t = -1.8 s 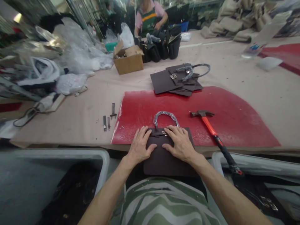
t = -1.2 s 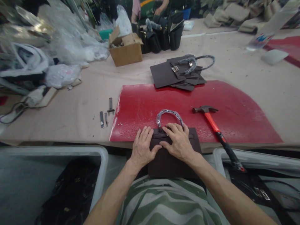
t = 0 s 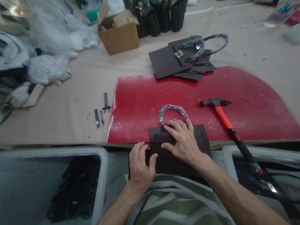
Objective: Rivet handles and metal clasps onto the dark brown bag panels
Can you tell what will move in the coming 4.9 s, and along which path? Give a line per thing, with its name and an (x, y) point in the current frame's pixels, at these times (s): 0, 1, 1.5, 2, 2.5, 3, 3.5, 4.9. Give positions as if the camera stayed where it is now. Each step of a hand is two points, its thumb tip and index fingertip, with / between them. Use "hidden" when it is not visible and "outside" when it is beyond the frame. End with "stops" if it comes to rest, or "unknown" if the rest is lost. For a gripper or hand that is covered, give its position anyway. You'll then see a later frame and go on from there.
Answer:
two-pronged metal punch: (106, 102) (106, 102) (106, 102) (106, 102) (104, 99) (130, 130) (142, 138) (142, 144)
left hand: (153, 152)/(148, 144) (158, 148)/(160, 145) (117, 132)/(120, 138) (103, 104)/(99, 107) (108, 99)/(104, 100) (139, 131)/(138, 127) (149, 139)/(148, 135) (151, 140)/(151, 137)

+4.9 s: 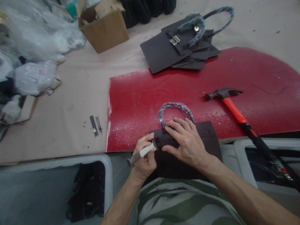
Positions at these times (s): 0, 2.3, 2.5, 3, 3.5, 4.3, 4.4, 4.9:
dark brown bag panel with wrapped handle: (187, 152) (201, 200) (201, 200) (201, 200) (223, 196) (218, 169) (214, 167) (218, 167)
claw hammer with orange and black handle: (244, 124) (257, 175) hidden (252, 120) (248, 122) stops
two-pronged metal punch: (144, 152) (160, 133) (160, 132) (157, 133) (152, 138) (142, 140) (131, 137) (190, 135)
left hand: (153, 147)/(152, 144) (159, 143)/(163, 140) (159, 143)/(164, 140) (158, 142)/(163, 140) (158, 142)/(161, 139) (155, 142)/(155, 138) (150, 139)/(150, 136) (208, 139)/(210, 136)
right hand: (163, 146)/(164, 128) (272, 184)/(277, 195) unknown

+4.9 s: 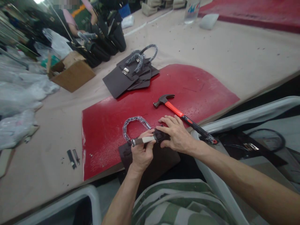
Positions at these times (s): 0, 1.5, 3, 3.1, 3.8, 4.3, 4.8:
dark brown bag panel with wrapped handle: (150, 159) (152, 151) (150, 146) (150, 145) (152, 147) (148, 145) (148, 144)
two-pronged metal punch: (144, 140) (149, 142) (154, 153) (154, 154) (150, 143) (154, 155) (153, 156)
left hand: (154, 139)/(154, 136) (156, 138)/(157, 136) (159, 143)/(158, 139) (159, 144)/(159, 139) (157, 139)/(158, 136) (159, 145)/(159, 141) (158, 146)/(158, 141)

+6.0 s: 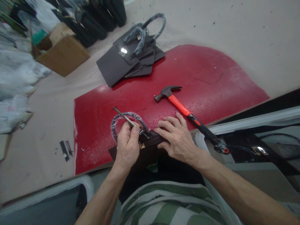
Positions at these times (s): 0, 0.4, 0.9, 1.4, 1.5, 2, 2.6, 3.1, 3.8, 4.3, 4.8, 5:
dark brown bag panel with wrapped handle: (143, 152) (146, 152) (147, 151) (148, 153) (147, 153) (148, 155) (148, 163) (148, 161) (148, 164) stops
claw hammer with orange and black handle: (189, 115) (189, 115) (189, 115) (189, 115) (189, 115) (189, 115) (189, 115) (189, 115) (193, 117) (219, 110) hidden hidden
two-pronged metal punch: (131, 122) (130, 146) (131, 147) (137, 141) (138, 140) (141, 136) (142, 131) (146, 135) (152, 135) (154, 133) (155, 130) (157, 133)
left hand: (137, 125)/(140, 127) (142, 142)/(143, 137) (145, 144)/(142, 138) (149, 141)/(149, 133) (149, 141)/(149, 132) (150, 138)/(153, 130) (150, 135)/(152, 130) (152, 138)/(155, 133) (156, 138)/(160, 132) (157, 138)/(160, 136) stops
right hand: (159, 142)/(154, 132) (159, 142)/(155, 130) (159, 143)/(154, 128) (159, 143)/(153, 128) (159, 143)/(153, 128) (158, 143)/(154, 128) (160, 144)/(154, 127) (163, 143)/(155, 128) (192, 124)/(191, 119) (207, 109)/(211, 128) unknown

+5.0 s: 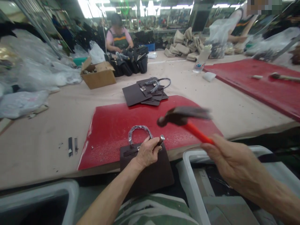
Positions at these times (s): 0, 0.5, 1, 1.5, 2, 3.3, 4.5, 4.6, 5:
dark brown bag panel with wrapped handle: (146, 167) (146, 167) (149, 167) (148, 163) (146, 166) (146, 167) (142, 163) (140, 162) (141, 161)
claw hammer with orange and black handle: (211, 144) (187, 133) (177, 132) stops
two-pronged metal punch: (160, 141) (160, 140) (150, 132) (47, 143) (51, 149) stops
left hand: (158, 146)/(161, 146) (159, 146)/(161, 145) (156, 139)/(156, 139) (57, 145)/(56, 153) (104, 148)/(104, 145) (128, 148)/(128, 146) (126, 152)/(128, 145) (117, 150)/(119, 147) (67, 143)/(66, 145)
right hand: (201, 146)/(207, 155) (184, 132)/(187, 141) (160, 149)/(156, 138) (157, 149)/(155, 136) (154, 151)/(154, 137) (153, 140)/(151, 140) (142, 152)/(142, 141) (142, 152)/(142, 140) (141, 152)/(139, 138)

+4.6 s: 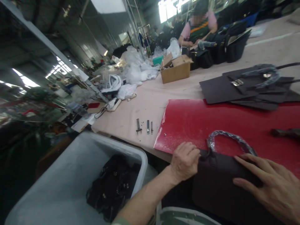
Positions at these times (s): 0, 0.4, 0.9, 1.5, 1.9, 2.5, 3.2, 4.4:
dark brown bag panel with wrapped handle: (232, 187) (233, 187) (231, 191) (229, 190) (228, 189) (229, 190) (236, 196) (236, 196)
flat dark metal punch: (148, 127) (148, 127) (148, 127) (207, 149) (220, 163) (222, 164) (231, 167) (237, 165)
left hand: (197, 154)/(200, 151) (148, 127)/(147, 128) (151, 128)/(149, 130) (213, 153)/(206, 147) (224, 167)/(226, 162) (228, 167)/(230, 164) (235, 171)/(240, 169) (236, 170)/(241, 167)
right hand: (238, 176)/(235, 158) (237, 176)/(235, 154) (234, 177)/(235, 160) (234, 180)/(235, 160) (233, 180)/(237, 161) (235, 179)/(236, 160) (285, 181)/(282, 161) unknown

